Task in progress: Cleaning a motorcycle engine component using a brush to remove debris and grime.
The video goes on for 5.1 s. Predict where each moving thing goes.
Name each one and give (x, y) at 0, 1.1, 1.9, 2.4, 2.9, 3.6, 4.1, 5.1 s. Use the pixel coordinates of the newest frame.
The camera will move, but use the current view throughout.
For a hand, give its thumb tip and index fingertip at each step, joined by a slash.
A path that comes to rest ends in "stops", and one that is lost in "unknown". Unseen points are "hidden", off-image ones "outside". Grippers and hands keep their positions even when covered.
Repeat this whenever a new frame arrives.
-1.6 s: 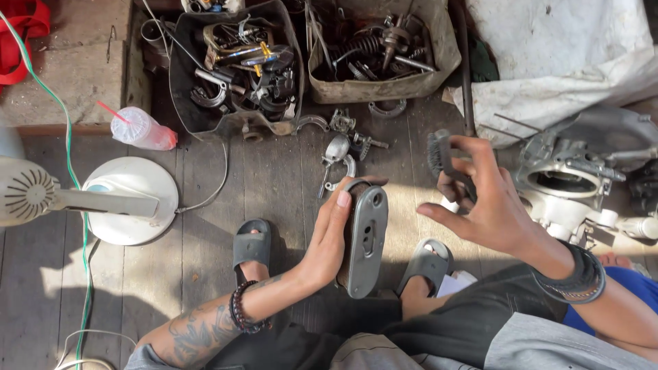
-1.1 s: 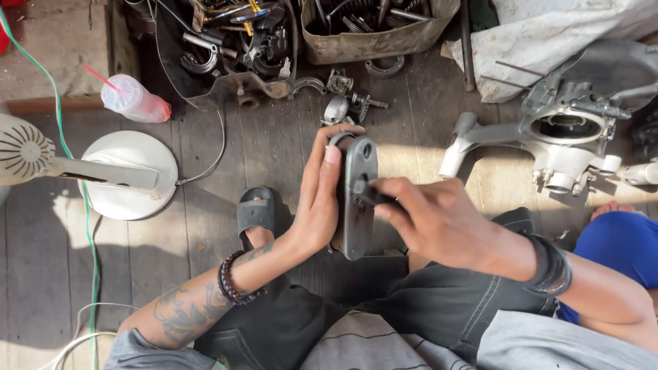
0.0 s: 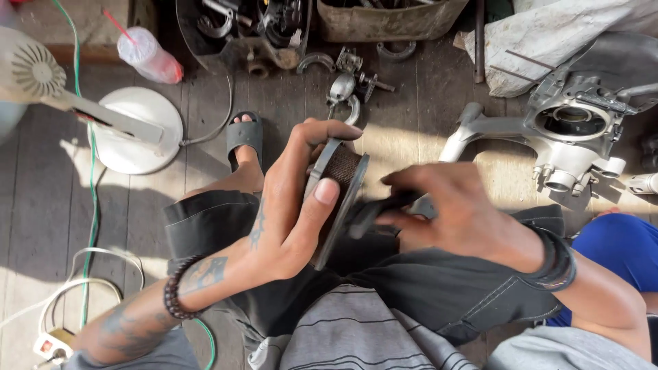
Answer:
oval metal air filter: (338, 200) (350, 194) (350, 178) (346, 155) (383, 159) (356, 161) (378, 182) (388, 188)
dark cleaning brush: (382, 209) (384, 237) (383, 187) (374, 197) (456, 142) (368, 191) (401, 187) (392, 214)
left hand: (335, 184)/(353, 131) (350, 162)/(371, 156) (340, 147)/(363, 142) (323, 134)/(355, 121) (367, 139)/(397, 116) (340, 138)/(352, 113) (360, 165)/(360, 149) (386, 168)/(388, 165)
right hand: (384, 217)/(391, 186) (388, 241)/(391, 227) (391, 205)/(390, 192) (384, 191)/(394, 205) (454, 149)/(453, 155) (379, 197)/(375, 188) (400, 197)/(400, 191) (404, 220)/(402, 213)

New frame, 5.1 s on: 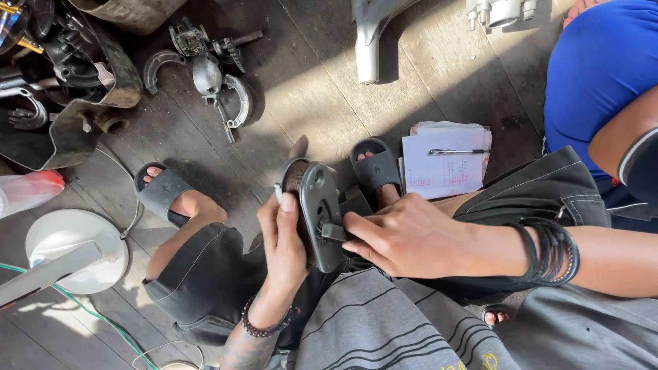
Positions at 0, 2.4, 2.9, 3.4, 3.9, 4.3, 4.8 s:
oval metal air filter: (318, 214) (227, 181) (226, 184) (225, 184) (232, 190) (234, 211) (235, 236)
dark cleaning brush: (341, 233) hidden hidden hidden hidden (234, 50) (234, 222)
left hand: (300, 198)/(303, 184) (183, 186)/(213, 141) (182, 193)/(212, 146) (183, 194)/(212, 147) (190, 199)/(218, 146) (183, 214)/(212, 160) (204, 237)/(184, 185)
right hand: (356, 233)/(352, 221) outside outside unknown

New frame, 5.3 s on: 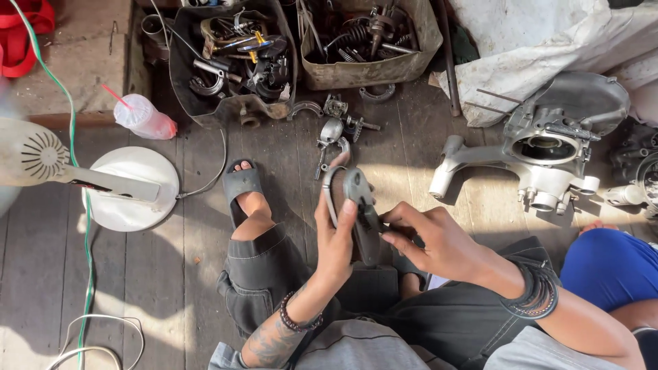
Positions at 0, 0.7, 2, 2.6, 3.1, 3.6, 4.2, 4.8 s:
oval metal air filter: (358, 214) (355, 208) (371, 228) (367, 223) stops
dark cleaning brush: (385, 226) (386, 220) (411, 219) (392, 229) (381, 249) (387, 229) (387, 230) (392, 229)
left hand: (349, 202)/(338, 158) (355, 197)/(343, 152) (363, 203)/(382, 214) (366, 192)/(383, 195) (351, 193)/(369, 174) (345, 194)/(366, 174) (349, 192)/(375, 203) (351, 196)/(382, 201)
right hand: (388, 232)/(384, 223) (392, 224)/(394, 218) (403, 225)/(402, 220) (404, 217)/(402, 219) (391, 239)/(394, 241) (390, 234)/(396, 231) (390, 235)/(395, 234) (393, 239)/(395, 230)

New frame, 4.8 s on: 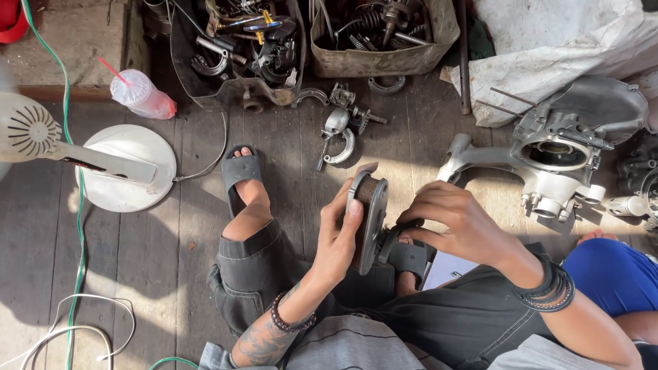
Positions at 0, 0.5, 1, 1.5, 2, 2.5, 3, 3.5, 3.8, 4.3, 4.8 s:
oval metal air filter: (370, 223) (367, 224) (364, 223) (365, 220) (350, 216) (357, 220) (361, 221) (362, 222) (364, 218) (366, 218) (368, 223)
dark cleaning brush: (397, 231) (393, 246) (394, 258) (417, 209) (402, 229) (394, 230) (398, 237) (406, 232) (402, 235) (399, 244) (408, 228)
left hand: (359, 196)/(390, 203) (350, 201)/(378, 184) (340, 186)/(361, 221) (336, 192)/(368, 187) (309, 180)/(349, 162) (324, 179)/(356, 159) (332, 180)/(362, 155) (334, 180)/(365, 155) (335, 182)/(362, 158) (338, 180)/(365, 160) (343, 180)/(367, 183)
right hand: (398, 242)/(399, 233) (397, 251)/(391, 243) (396, 258)/(388, 251) (416, 214)/(418, 213) (415, 224)/(401, 209) (408, 227)/(400, 225) (412, 230)/(406, 226) (419, 221)/(410, 215) (407, 237)/(401, 221) (410, 224)/(391, 225) (421, 206)/(402, 204)

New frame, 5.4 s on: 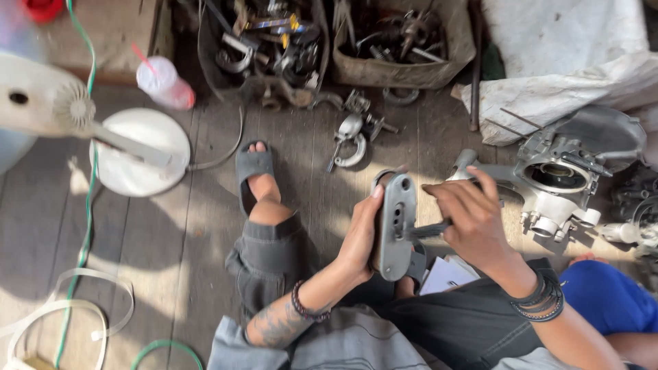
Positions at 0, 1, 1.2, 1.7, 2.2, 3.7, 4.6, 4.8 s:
oval metal air filter: (395, 225) (358, 231) (356, 243) (411, 253) (430, 252) (391, 190) (392, 217) (428, 216)
dark cleaning brush: (430, 230) (442, 224) (448, 232) (515, 244) (589, 257) (405, 246) (474, 218) (455, 257)
left hand: (381, 181)/(398, 189) (324, 212)/(360, 204) (326, 219)/(358, 230) (397, 214)/(425, 225) (421, 217)/(439, 223) (382, 189)/(381, 147) (376, 187)/(389, 170) (415, 203)/(420, 181)
right hand: (443, 196)/(426, 188) (390, 189)/(378, 177) (411, 192)/(406, 181) (463, 218)/(462, 203) (565, 221)/(531, 199) (421, 253)/(414, 245) (476, 226)/(458, 228) (463, 256)/(458, 266)

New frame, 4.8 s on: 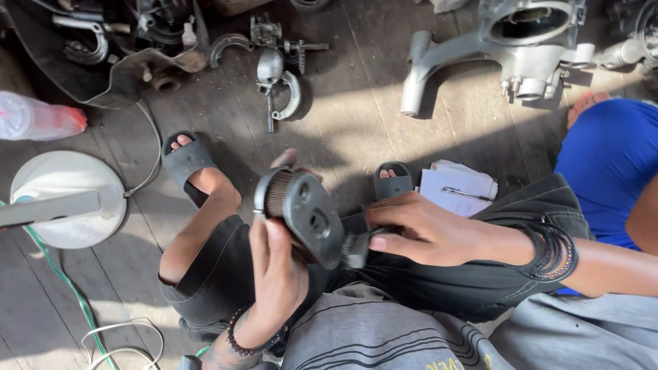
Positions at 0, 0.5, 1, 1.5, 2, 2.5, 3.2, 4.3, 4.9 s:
oval metal air filter: (307, 218) (350, 217) (346, 216) (350, 215) (334, 222) (315, 215) (313, 218) (409, 231) (403, 239)
dark cleaning brush: (370, 238) (372, 237) (376, 227) (363, 246) (354, 265) (357, 228) (352, 230) (421, 242) (441, 219)
left hand: (275, 219)/(287, 170) (333, 212)/(352, 159) (326, 212)/(350, 172) (329, 212)/(354, 168) (309, 214)/(336, 165) (288, 205)/(316, 164) (282, 205)/(317, 172) (404, 212)/(410, 159) (413, 217)/(413, 169)
right hand: (373, 240)/(381, 241) (374, 247)/(389, 230) (375, 244)/(397, 227) (370, 251)/(392, 234) (360, 265)/(381, 246) (365, 239)/(372, 219) (363, 238)/(369, 225) (432, 241)/(444, 223) (442, 227)/(465, 208)

